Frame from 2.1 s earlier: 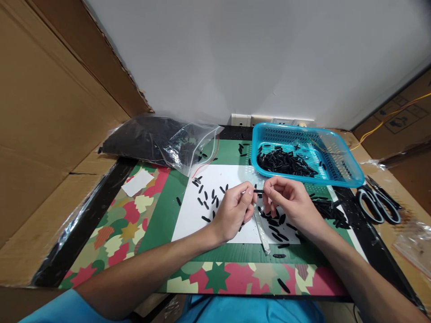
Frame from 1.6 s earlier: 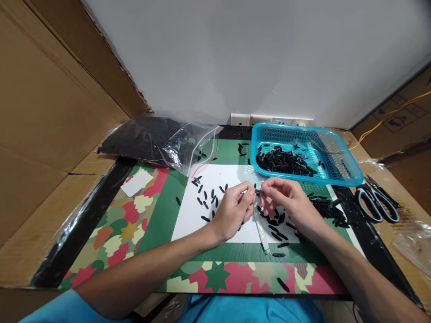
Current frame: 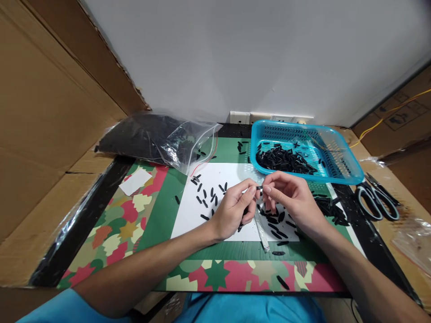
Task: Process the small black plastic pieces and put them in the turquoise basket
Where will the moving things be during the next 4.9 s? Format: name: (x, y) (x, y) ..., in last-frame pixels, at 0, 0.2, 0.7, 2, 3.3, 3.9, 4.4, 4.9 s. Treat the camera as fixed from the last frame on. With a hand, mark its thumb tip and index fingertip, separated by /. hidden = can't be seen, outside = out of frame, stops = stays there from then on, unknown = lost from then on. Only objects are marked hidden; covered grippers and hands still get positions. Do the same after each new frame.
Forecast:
flat white craft knife: (261, 229) (261, 229) (261, 229) (261, 229) (259, 224) hidden hidden (284, 223)
handful of black plastic pieces: (245, 212) (245, 211) hidden (241, 213) (235, 213) hidden hidden hidden
left hand: (256, 187)/(258, 200) (257, 187)/(260, 199) (256, 186)/(257, 196) (253, 180)/(251, 195) (241, 173)/(242, 187) (245, 176)/(244, 191) stops
right hand: (262, 187)/(264, 190) (262, 187)/(263, 190) (263, 186)/(263, 190) (253, 212)/(248, 216) (256, 198)/(259, 203) (257, 203)/(251, 201) (266, 205)/(256, 200) (281, 189)/(273, 189)

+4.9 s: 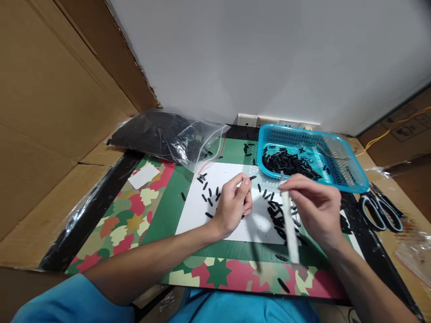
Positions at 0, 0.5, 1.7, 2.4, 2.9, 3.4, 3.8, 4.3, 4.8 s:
flat white craft knife: (290, 224) (329, 191) (306, 228) (299, 233) (318, 211) (317, 215) (309, 226) (311, 239) (313, 244)
small black plastic piece: (253, 178) (257, 182) (261, 188) (263, 188) (262, 187) (261, 188) (261, 189) (262, 189) (268, 192)
left hand: (252, 177)/(248, 192) (257, 181)/(251, 197) (262, 187)/(254, 202) (265, 185)/(255, 201) (261, 187)/(255, 201) (259, 185)/(253, 200) (260, 184)/(252, 199) (262, 185)/(252, 201) (264, 189)/(253, 204)
right hand: (288, 191)/(280, 191) (285, 189)/(280, 184) (274, 202)/(277, 208) (273, 196)/(267, 199) (274, 195)/(279, 196) (274, 200)/(277, 202) (275, 202)/(276, 209) (273, 204)/(272, 212) (276, 202)/(273, 208)

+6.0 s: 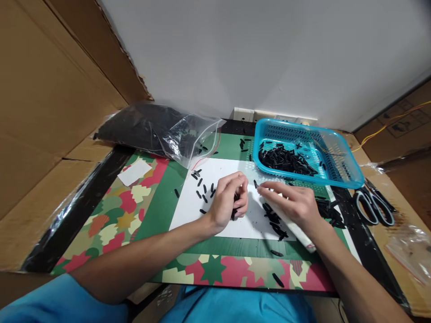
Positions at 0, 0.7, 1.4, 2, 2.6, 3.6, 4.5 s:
flat white craft knife: (291, 225) (242, 229) stops
handful of black plastic pieces: (235, 205) (243, 215) (246, 206) (247, 209) (247, 208) (247, 208) hidden
left hand: (249, 176)/(245, 191) (252, 174)/(258, 186) (258, 183)/(253, 201) (259, 185)/(257, 199) (257, 184)/(259, 200) (258, 184)/(251, 206) (264, 187)/(250, 204)
right hand: (269, 194)/(260, 193) (252, 210)/(245, 208) (264, 184)/(266, 191) (265, 183)/(264, 188) (266, 185)/(264, 192) (264, 183)/(264, 199) (269, 188)/(264, 190)

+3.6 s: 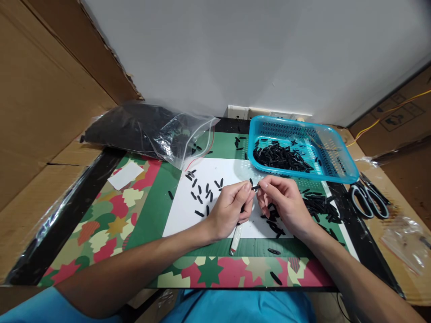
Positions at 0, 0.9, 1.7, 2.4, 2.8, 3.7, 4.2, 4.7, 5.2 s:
small black plastic piece: hidden hidden hidden (250, 195) (251, 189) (253, 186) (253, 186) (261, 178) hidden
left hand: (253, 183)/(246, 206) (258, 186)/(245, 204) (240, 173)/(251, 187) (245, 176)/(252, 187) (249, 182)/(247, 198) (250, 181)/(246, 193) (250, 183)/(247, 192) (247, 180)/(247, 191) (240, 175)/(246, 172)
right hand: (259, 183)/(260, 199) (264, 187)/(259, 189) (282, 170)/(281, 159) (255, 195)/(255, 197) (256, 188)/(256, 190) (258, 189)/(256, 188) (258, 189)/(255, 187) (269, 182)/(267, 182) (265, 185)/(259, 184)

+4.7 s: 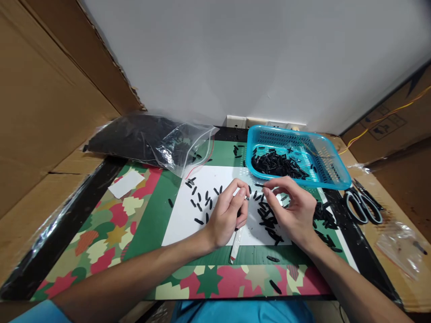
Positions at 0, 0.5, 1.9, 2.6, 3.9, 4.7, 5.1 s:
left hand: (247, 188)/(247, 198) (239, 182)/(245, 179) (252, 189)/(246, 200) stops
right hand: (267, 189)/(266, 189) (264, 192)/(258, 191) (259, 195)/(261, 175) (260, 195)/(257, 194) (256, 198)/(250, 192) (257, 198)/(259, 194) (257, 196)/(257, 194)

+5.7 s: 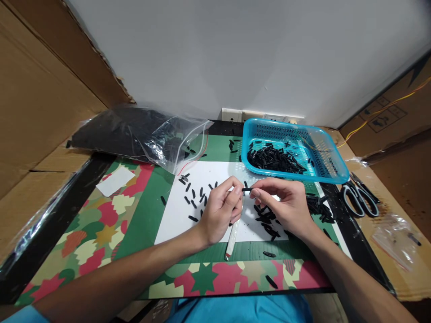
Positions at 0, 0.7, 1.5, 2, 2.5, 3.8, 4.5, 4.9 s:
handful of black plastic pieces: hidden hidden hidden (227, 212) (233, 221) (231, 207) stops
left hand: (244, 186)/(238, 199) (243, 186)/(239, 200) (244, 186)/(239, 200) (226, 173)/(241, 188) (237, 180)/(247, 191) (245, 183)/(241, 199) stops
right hand: (252, 191)/(251, 195) (252, 191)/(251, 195) (253, 191)/(252, 195) (283, 165)/(283, 162) (236, 212)/(233, 215) (244, 199)/(250, 195) (247, 192)/(250, 192) (248, 192)/(250, 193)

